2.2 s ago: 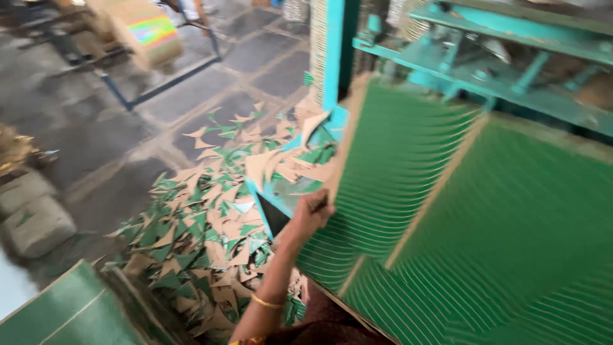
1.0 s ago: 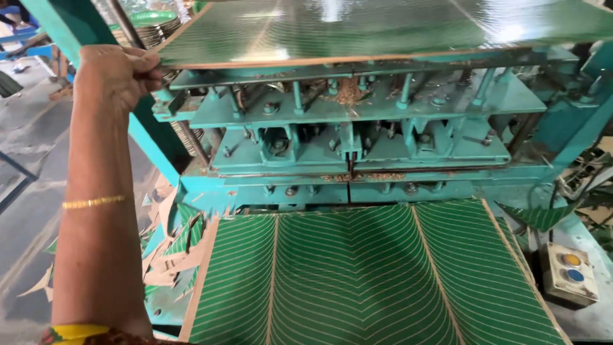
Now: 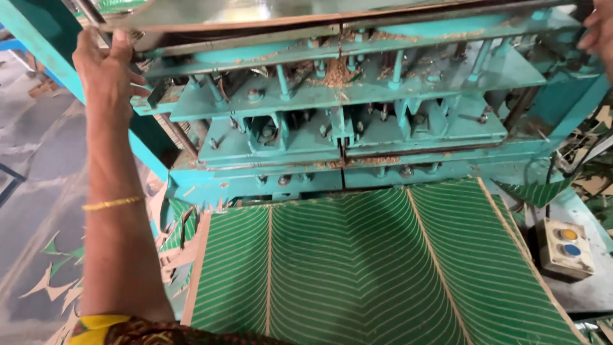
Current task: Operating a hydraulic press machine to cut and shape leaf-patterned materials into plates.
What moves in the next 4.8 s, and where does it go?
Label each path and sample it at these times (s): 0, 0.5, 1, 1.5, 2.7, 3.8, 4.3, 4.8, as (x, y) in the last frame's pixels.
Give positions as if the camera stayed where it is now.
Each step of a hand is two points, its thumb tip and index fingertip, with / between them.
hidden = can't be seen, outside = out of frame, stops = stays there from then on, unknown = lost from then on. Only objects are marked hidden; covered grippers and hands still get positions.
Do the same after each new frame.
green sheet trimming: hidden hidden hidden hidden (412, 155) (412, 155) (409, 145) (395, 150)
left hand: (121, 34)/(106, 31) (310, 214)/(298, 191) (318, 227)/(298, 199) (323, 229)/(300, 201) (323, 227)/(299, 197) (403, 148)/(395, 115) (435, 163)/(427, 138) (366, 166)/(376, 162)
right hand: (597, 21)/(588, 25) (544, 238)/(566, 227) (538, 264)/(564, 245) (537, 267)/(566, 256) (533, 262)/(568, 249) (529, 320)/(538, 320) (533, 319)/(549, 317) (534, 320)/(551, 328)

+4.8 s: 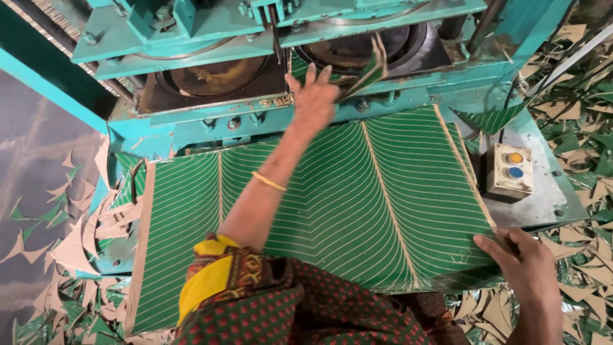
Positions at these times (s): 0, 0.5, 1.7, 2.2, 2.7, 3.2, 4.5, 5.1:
green leaf-patterned sheet: (306, 213) (306, 213) (306, 213) (311, 210) (335, 166) (303, 112) (283, 83) (273, 86)
green sheet trimming: (350, 81) (336, 97) hidden hidden hidden hidden hidden hidden
left hand: (321, 103)/(331, 97) (300, 110)/(305, 110) (126, 265)/(112, 257) (135, 255)/(124, 267) (130, 273)/(118, 236) (126, 171)/(125, 157) (128, 106)/(122, 102) (192, 244)/(182, 214)

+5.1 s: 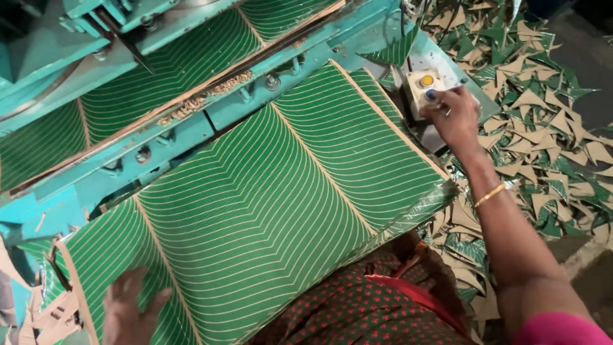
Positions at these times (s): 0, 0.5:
left hand: (169, 291)/(142, 266) (192, 290)/(156, 274)
right hand: (424, 112)/(434, 97) (424, 127)/(444, 112)

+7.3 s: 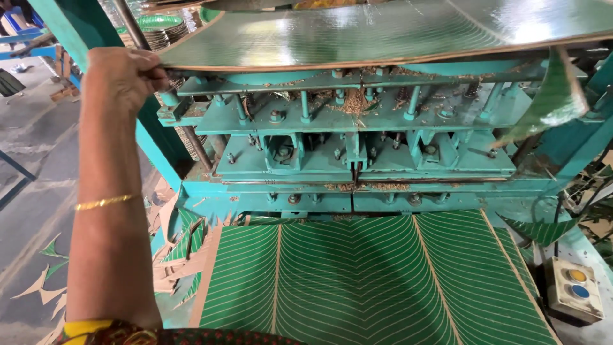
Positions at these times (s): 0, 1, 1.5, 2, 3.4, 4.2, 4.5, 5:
left hand: (151, 51)/(153, 55) (155, 49)/(152, 53) (168, 57)/(167, 63) (250, 173)/(252, 165) (312, 236)/(303, 224) (315, 233)/(305, 222) (330, 228)/(322, 211) (406, 173)/(404, 141)

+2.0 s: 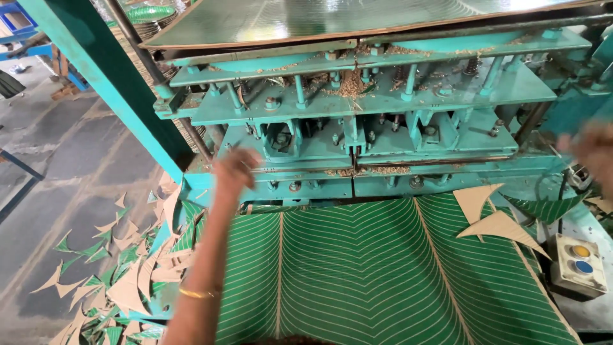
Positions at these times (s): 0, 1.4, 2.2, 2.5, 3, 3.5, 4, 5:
green pressed plate with trimming: hidden (428, 150) (428, 150) (428, 150) (424, 145) (412, 133) hidden hidden
green pressed plate with trimming: hidden (290, 147) (290, 147) (290, 147) (290, 147) (290, 147) (254, 141) hidden
left hand: (248, 163)/(249, 155) (312, 224)/(303, 212) (315, 221)/(305, 210) (330, 215)/(322, 199) (406, 158)/(403, 125) (375, 163)/(381, 153) (310, 176)/(315, 155) (301, 315)/(282, 272)
right hand: (555, 168)/(566, 181) (550, 277)/(546, 264) (550, 264)/(576, 259) (554, 247)/(574, 247) (493, 270)/(506, 253) (496, 289)/(511, 271) (475, 248)/(482, 231) (597, 328)/(606, 336)

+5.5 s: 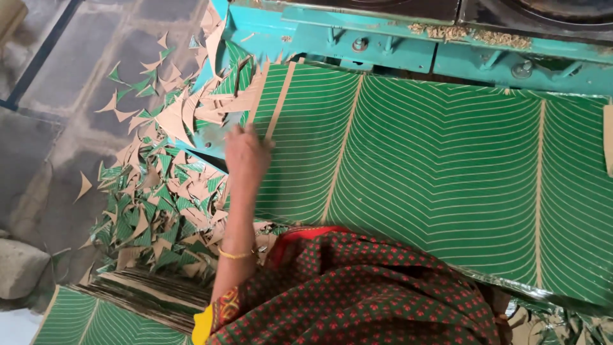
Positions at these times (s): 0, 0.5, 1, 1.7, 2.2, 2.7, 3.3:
green leaf-patterned sheet: (441, 168) (425, 162) (431, 157) (421, 161) (438, 160) (438, 160) (484, 131)
left hand: (276, 143)/(258, 126) (243, 128)/(237, 129) (239, 128)/(234, 126) (229, 114)/(228, 119) (255, 130)/(250, 124) (264, 125)/(250, 123) (263, 151)/(258, 147)

